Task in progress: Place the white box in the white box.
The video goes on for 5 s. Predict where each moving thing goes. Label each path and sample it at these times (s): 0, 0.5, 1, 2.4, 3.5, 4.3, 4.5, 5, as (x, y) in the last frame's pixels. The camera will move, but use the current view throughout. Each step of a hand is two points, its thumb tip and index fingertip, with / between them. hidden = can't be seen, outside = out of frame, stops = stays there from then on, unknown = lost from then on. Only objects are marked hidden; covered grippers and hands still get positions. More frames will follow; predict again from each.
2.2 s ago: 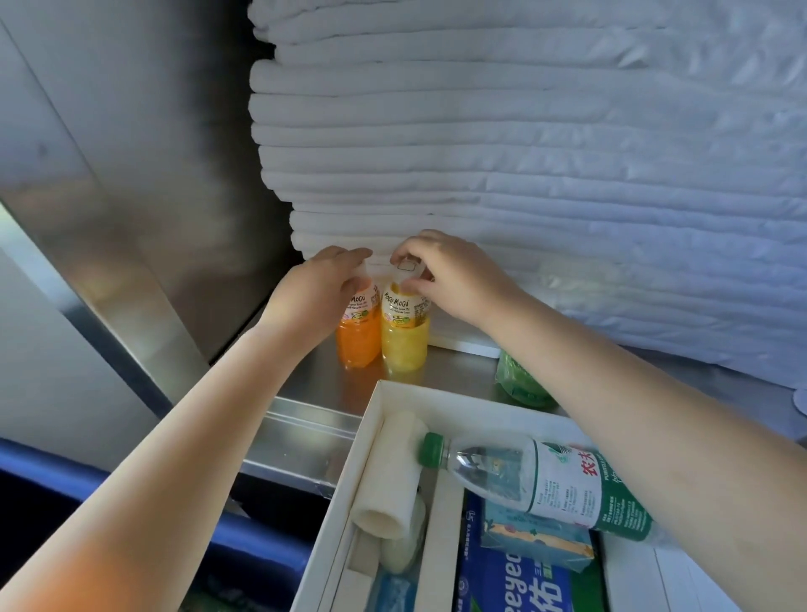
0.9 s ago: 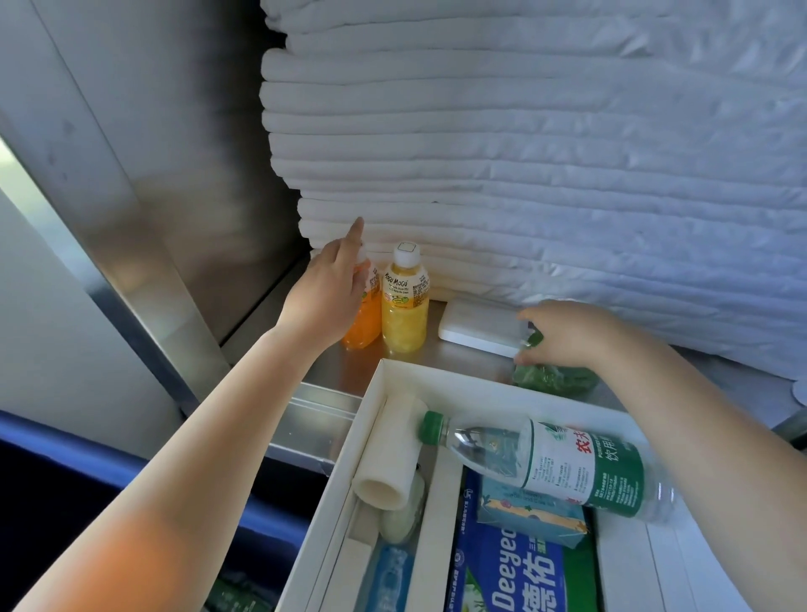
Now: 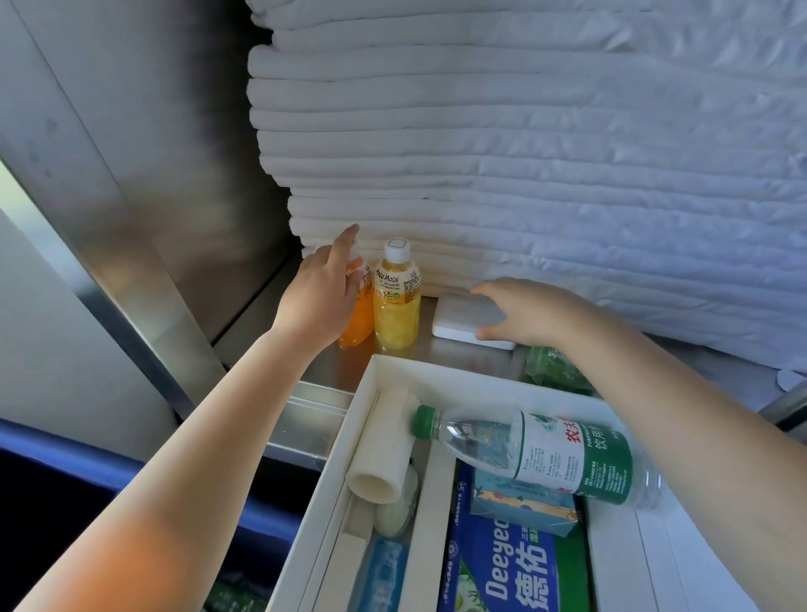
small white plastic box: (472, 321) (466, 324) (459, 326) (459, 588) (446, 594) (438, 577) stops
left hand: (359, 263)/(351, 219) (359, 264)/(350, 220) (368, 266)/(348, 218) outside/(444, 505) outside/(423, 539) (415, 396)/(419, 349) (414, 377)/(424, 338) (379, 263)/(417, 226)
right hand: (472, 329)/(469, 280) (475, 351)/(467, 307) (485, 346)/(476, 309) outside/(494, 560) (525, 532)/(502, 526) (528, 395)/(457, 380) (550, 398)/(464, 381) (538, 393)/(455, 372)

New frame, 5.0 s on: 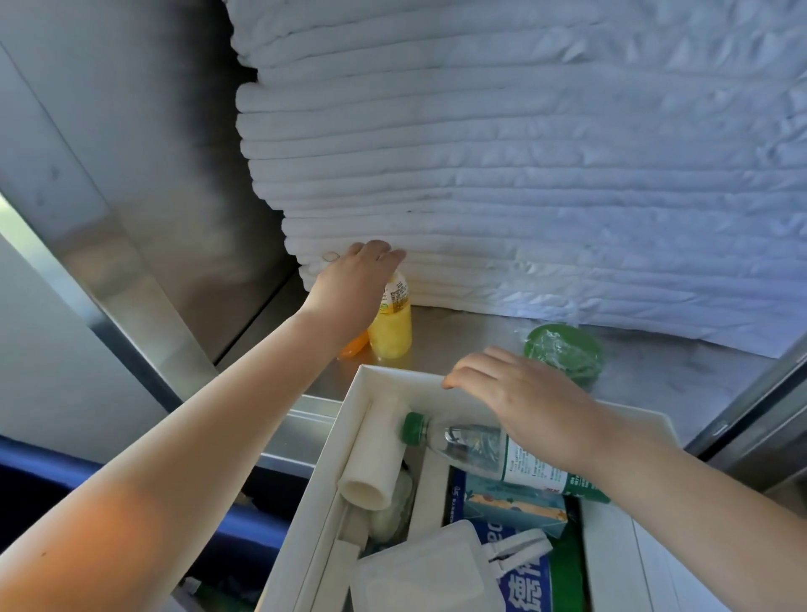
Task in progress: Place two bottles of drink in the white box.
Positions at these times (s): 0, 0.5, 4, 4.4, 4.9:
yellow drink bottle: (391, 315) (410, 300) outside outside outside
left hand: (366, 276)/(401, 239) (391, 256)/(422, 221) outside outside (602, 599)/(651, 609)
right hand: (522, 394)/(440, 377) (484, 386)/(444, 368) (636, 584)/(591, 591) outside/(578, 553) (626, 567)/(584, 516)

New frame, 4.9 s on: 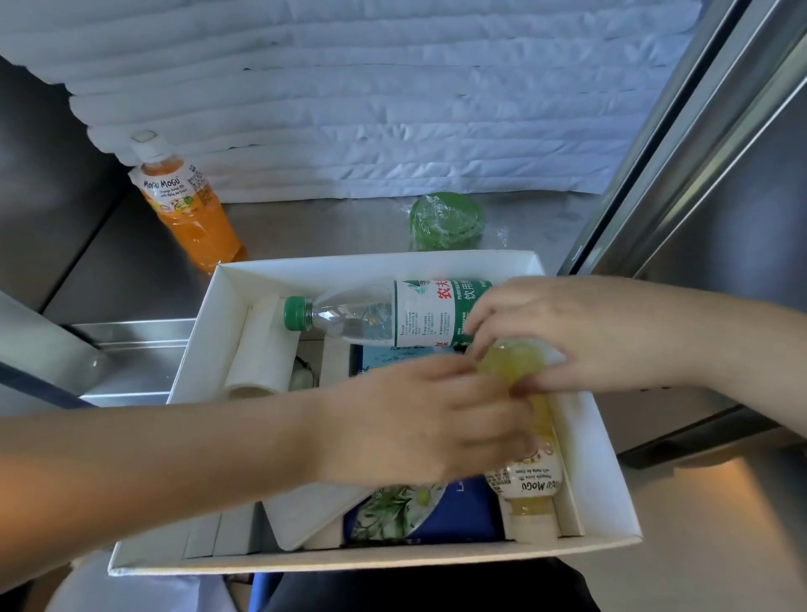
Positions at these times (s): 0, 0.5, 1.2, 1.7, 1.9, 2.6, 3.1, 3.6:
yellow drink bottle: (526, 439) (498, 407) stops
orange drink bottle: (187, 208) (187, 208) (187, 208) (187, 208) (193, 213) (258, 163) (340, 159) (350, 169)
left hand: (483, 420)/(523, 415) (306, 348)/(380, 290) (302, 279)/(309, 210) (153, 171)/(161, 114) (148, 182)/(180, 125) (217, 99)/(231, 53) (297, 49)/outside (319, 62)/(336, 18)
right hand: (502, 389)/(466, 358) (494, 311)/(437, 292) (428, 307)/(389, 246) (384, 301)/(357, 268) (385, 306)/(355, 265) (375, 290)/(348, 244) (362, 247)/(372, 156) (364, 247)/(360, 155)

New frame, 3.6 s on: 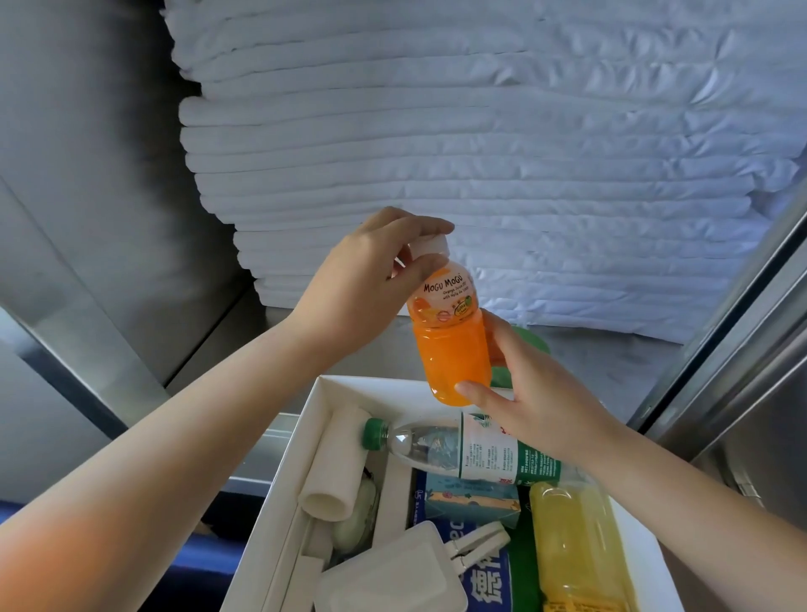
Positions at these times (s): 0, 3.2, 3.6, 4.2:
orange drink bottle: (448, 326) hidden hidden (502, 588)

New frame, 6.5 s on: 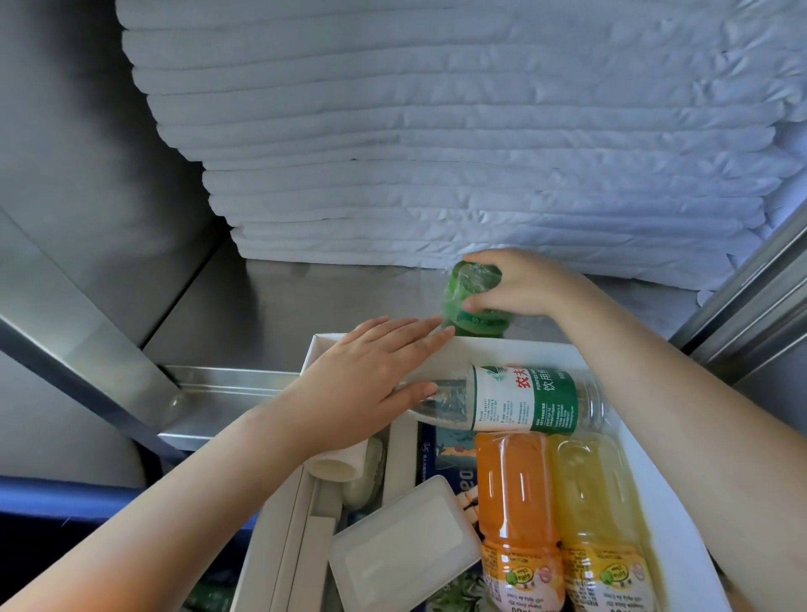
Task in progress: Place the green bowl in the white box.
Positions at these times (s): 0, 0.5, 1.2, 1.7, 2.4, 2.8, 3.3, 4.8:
green bowl in plastic wrap: (478, 299) (476, 307) (470, 346) (426, 481) (417, 470) stops
large white cardboard box: (472, 490) (472, 490) (472, 490) (472, 490) (472, 490) (472, 490) (472, 490) (475, 523)
left hand: (438, 379)/(456, 314) (456, 366)/(434, 256) (469, 381)/(469, 290) (415, 536)/(416, 425) (408, 481)/(383, 331) (404, 455)/(383, 329) (411, 429)/(396, 326) outside
right hand: (461, 302)/(459, 253) (459, 310)/(442, 245) (487, 405)/(459, 292) (451, 567)/(403, 424) (460, 542)/(446, 368) (522, 445)/(513, 346) (531, 462)/(521, 352) outside

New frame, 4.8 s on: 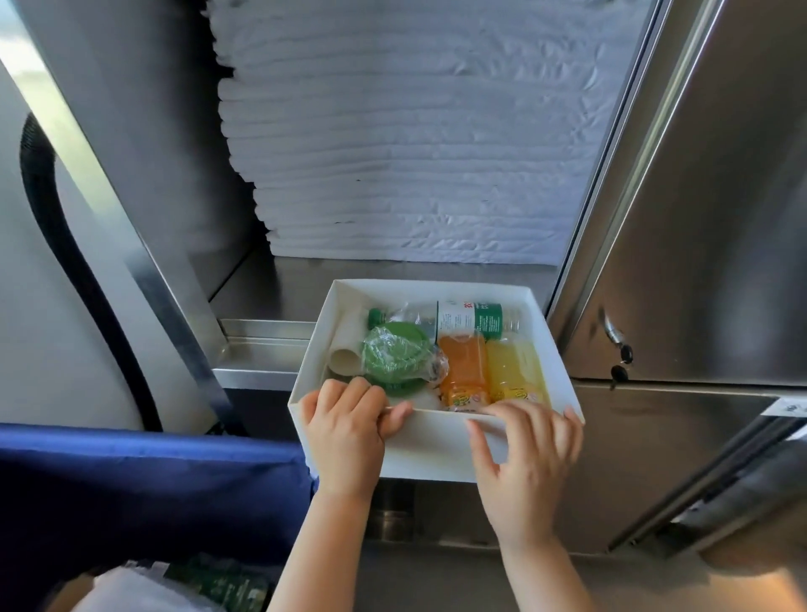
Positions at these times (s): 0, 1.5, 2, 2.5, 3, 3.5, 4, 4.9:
large white cardboard box: (435, 379) (421, 381) (448, 398) (763, 548) hidden hidden outside outside
left hand: (402, 383)/(373, 411) (358, 362)/(363, 406) (381, 362)/(379, 427) (775, 559)/outside unknown
right hand: (473, 413)/(487, 412) (534, 372)/(517, 415) (610, 383)/(583, 440) outside unknown

